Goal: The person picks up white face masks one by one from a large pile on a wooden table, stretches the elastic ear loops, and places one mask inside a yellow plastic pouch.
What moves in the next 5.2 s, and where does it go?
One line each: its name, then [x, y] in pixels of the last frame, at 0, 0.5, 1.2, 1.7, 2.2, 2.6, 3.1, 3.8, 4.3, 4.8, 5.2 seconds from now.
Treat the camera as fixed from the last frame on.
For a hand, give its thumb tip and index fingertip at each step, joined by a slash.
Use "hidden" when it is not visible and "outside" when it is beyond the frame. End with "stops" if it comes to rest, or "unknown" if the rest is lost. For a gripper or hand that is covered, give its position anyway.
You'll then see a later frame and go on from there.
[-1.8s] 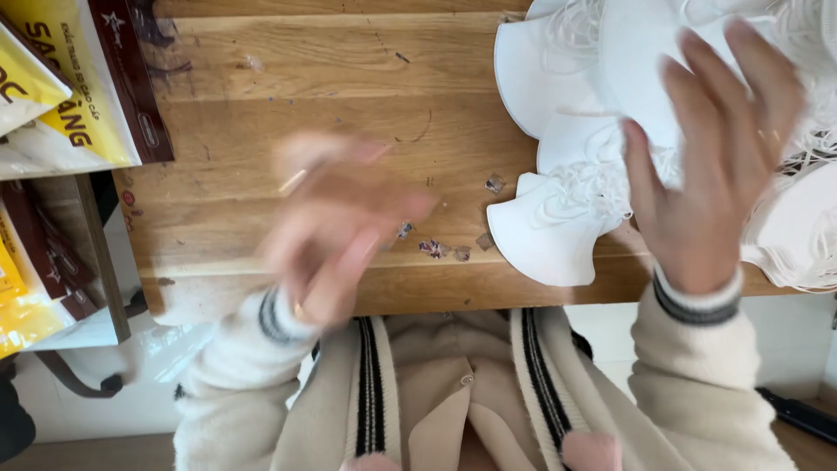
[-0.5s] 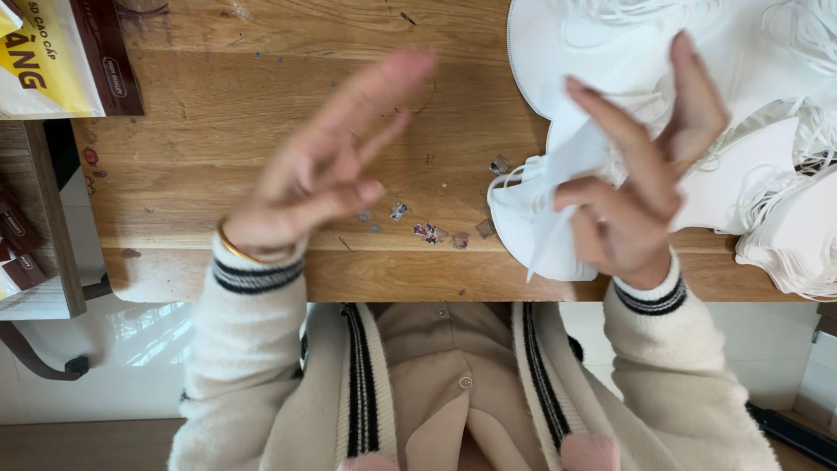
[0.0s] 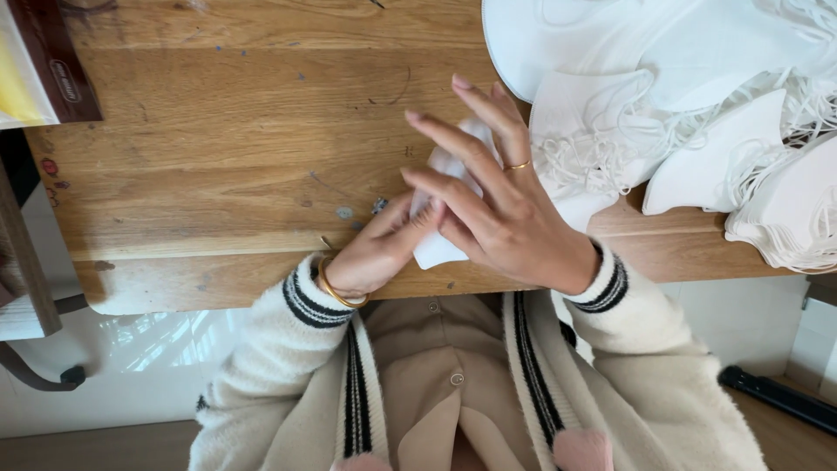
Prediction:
white face mask stack: [451, 196] [402, 152] [410, 154] [434, 182] [442, 183] [443, 204] [451, 210] [387, 137] [390, 137] [388, 143] [387, 144]
white face mask: [514, 219] [514, 219] [516, 218] [480, 214] [431, 209] hidden hidden hidden hidden hidden hidden
white face mask: hidden hidden hidden [511, 227] [511, 227] [511, 227] [511, 227] [511, 227] [511, 227] [501, 202] [561, 218]
left hand: [445, 206]/[474, 194] [344, 141]/[418, 114] [343, 142]/[416, 121] [385, 160]/[439, 149] [406, 173]/[468, 175] [404, 176]/[468, 180] [434, 204]/[465, 187] [354, 129]/[383, 81] [356, 130]/[389, 81] [328, 121]/[398, 79] [335, 123]/[408, 85]
right hand: [413, 202]/[405, 167] [545, 245]/[569, 223] [551, 256]/[557, 239] unknown

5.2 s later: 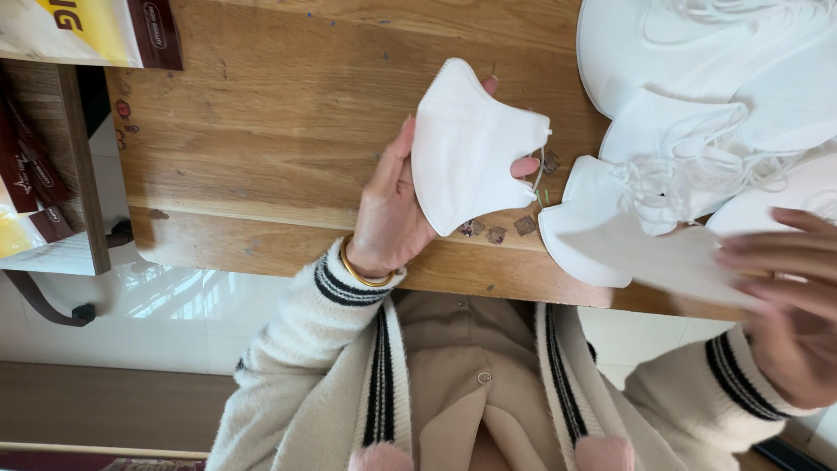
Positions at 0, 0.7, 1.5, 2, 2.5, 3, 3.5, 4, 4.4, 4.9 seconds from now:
white face mask stack: [471, 148] [499, 160] [505, 197] [503, 200] [490, 161] [492, 166] [494, 168] [485, 157] [497, 152] [501, 191]
white face mask: [660, 259] [509, 204] hidden hidden hidden hidden hidden hidden hidden hidden
white face mask: [582, 249] [582, 249] [582, 249] [582, 249] [582, 249] [582, 249] [604, 232] [644, 286] [511, 206] hidden
left hand: [414, 117]/[488, 86] [462, 153]/[514, 141] [458, 157]/[516, 149] [460, 159]/[520, 163] [457, 129]/[531, 117] [462, 128]/[539, 123] [439, 121]/[531, 115] [430, 125]/[524, 101] [462, 152]/[520, 146] [463, 161]/[517, 156]
right hand: [761, 307]/[743, 288] [524, 135]/[547, 123] [517, 131]/[526, 97] [527, 133]/[536, 108] [601, 279]/[604, 241] [609, 283]/[613, 245] [642, 275]/[624, 257] [750, 292]/[740, 262] [532, 152]/[559, 146] [517, 136]/[547, 125]

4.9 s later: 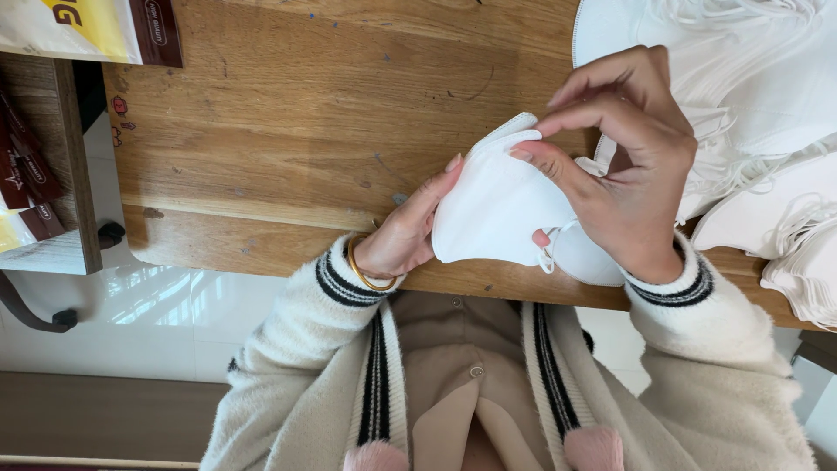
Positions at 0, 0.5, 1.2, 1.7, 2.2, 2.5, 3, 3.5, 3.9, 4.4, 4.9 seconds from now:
white face mask stack: [494, 194] [502, 201] [487, 181] [473, 163] [473, 162] [479, 159] [481, 153] [496, 151] [496, 192] [497, 203] [486, 172]
white face mask: [588, 255] [588, 255] [588, 255] [588, 255] [588, 255] [590, 227] [638, 263] [504, 197] [501, 202] hidden hidden
left hand: [456, 163]/[510, 160] [466, 178]/[515, 180] [481, 185]/[511, 174] [456, 147]/[499, 119] [455, 145]/[489, 116] [435, 127]/[487, 104] [437, 119]/[520, 112] [455, 161]/[497, 150] [458, 164]/[507, 165] [458, 178]/[509, 185] [459, 177]/[495, 174]
right hand: [510, 138]/[539, 127] [517, 139]/[530, 112] [602, 163]/[623, 146] [599, 295]/[605, 251] [607, 281]/[616, 249] [625, 269]/[613, 251] [736, 271]/[715, 244] [523, 140]/[549, 128] [516, 144]/[544, 135] [519, 137]/[528, 110] [608, 212]/[611, 200]

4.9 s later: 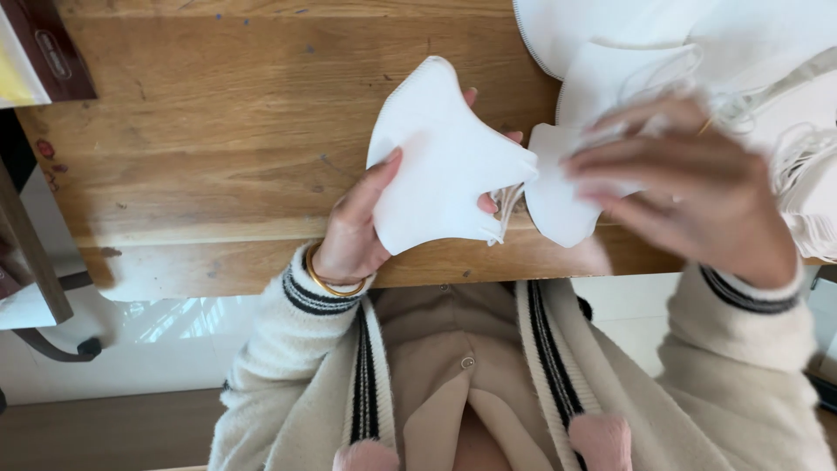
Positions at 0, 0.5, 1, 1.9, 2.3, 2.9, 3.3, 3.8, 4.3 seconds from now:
white face mask stack: [442, 160] [436, 161] [435, 157] [444, 128] [454, 162] [463, 190] [460, 189] [430, 140] [413, 131]
white face mask: [565, 187] [565, 187] [569, 182] [462, 196] [456, 186] [461, 192] hidden hidden hidden
left hand: [411, 172]/[455, 159] [409, 167]/[463, 150] [396, 147]/[463, 123] [398, 143]/[457, 130] [398, 149]/[469, 142] [450, 206]/[476, 187] [442, 188]/[478, 169] [400, 146]/[436, 126] [385, 126]/[427, 75]
right hand: [574, 187]/[575, 174] [562, 251]/[561, 208] [578, 236]/[568, 223] [495, 119]/[506, 123] [480, 111]/[501, 109] [468, 115]/[501, 110] [477, 128]/[471, 97] [564, 189]/[567, 170] [559, 244]/[555, 184]

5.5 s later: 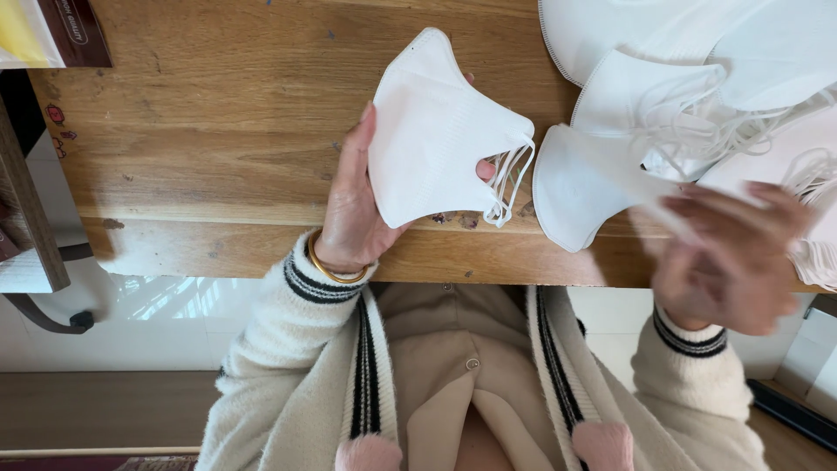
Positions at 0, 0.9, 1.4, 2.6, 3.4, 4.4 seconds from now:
white face mask stack: [438, 133] [458, 150] [458, 165] [470, 183] [449, 147] [445, 143]
white face mask: [628, 183] [462, 181] [455, 179] hidden hidden hidden
left hand: [369, 107]/[440, 86] [413, 144]/[468, 121] [405, 141]/[475, 135] [448, 172]/[480, 142] [423, 151]/[462, 110] [411, 152]/[445, 128]
right hand: [686, 221]/[675, 212] [493, 103]/[508, 100] [494, 103]/[507, 109] [488, 132]/[509, 76] [591, 243]/[581, 212] [585, 247]/[579, 220]

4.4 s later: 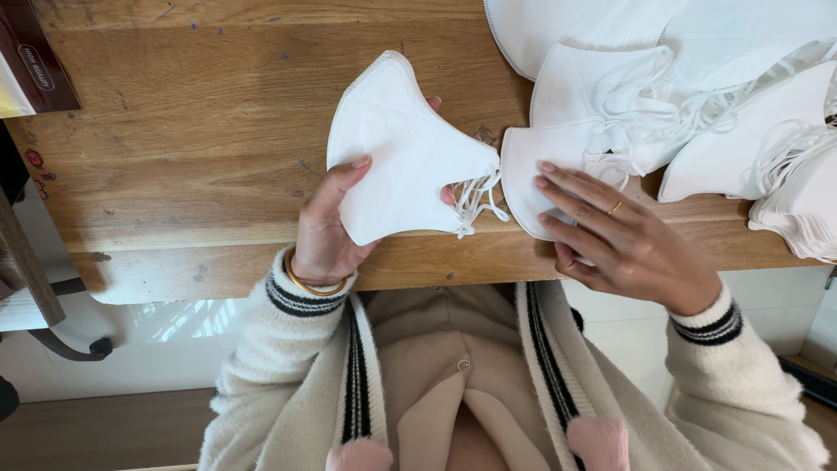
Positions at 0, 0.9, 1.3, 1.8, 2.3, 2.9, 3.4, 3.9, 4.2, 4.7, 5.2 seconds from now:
white face mask stack: [403, 150] [420, 161] [429, 160] [432, 202] [432, 178] [433, 196] [435, 189] [435, 189] [426, 161] [403, 152] [402, 152]
white face mask: [547, 177] [541, 255] [433, 204] hidden hidden hidden hidden hidden hidden hidden hidden
white face mask: hidden [539, 189] [539, 189] [539, 189] [539, 189] [539, 189] [539, 189] [539, 189] [539, 189] [539, 189] [522, 182]
left hand: [368, 163]/[404, 135] [354, 144]/[413, 125] [384, 163]/[444, 144] [374, 171]/[451, 167] [408, 199]/[442, 165] [417, 210]/[453, 189] [418, 203]/[453, 191] [418, 204]/[452, 182] [396, 177]/[430, 154] [378, 165]/[418, 113] [375, 163]/[415, 114]
right hand: [552, 242]/[542, 216] [592, 221]/[628, 183] [435, 162]/[458, 132] [424, 160]/[452, 77] [467, 138]/[505, 55] [481, 179]/[511, 133] [498, 151]/[502, 161] [500, 146]/[507, 159] [553, 173]/[556, 161] [557, 245]/[531, 185] [540, 227]/[537, 202]

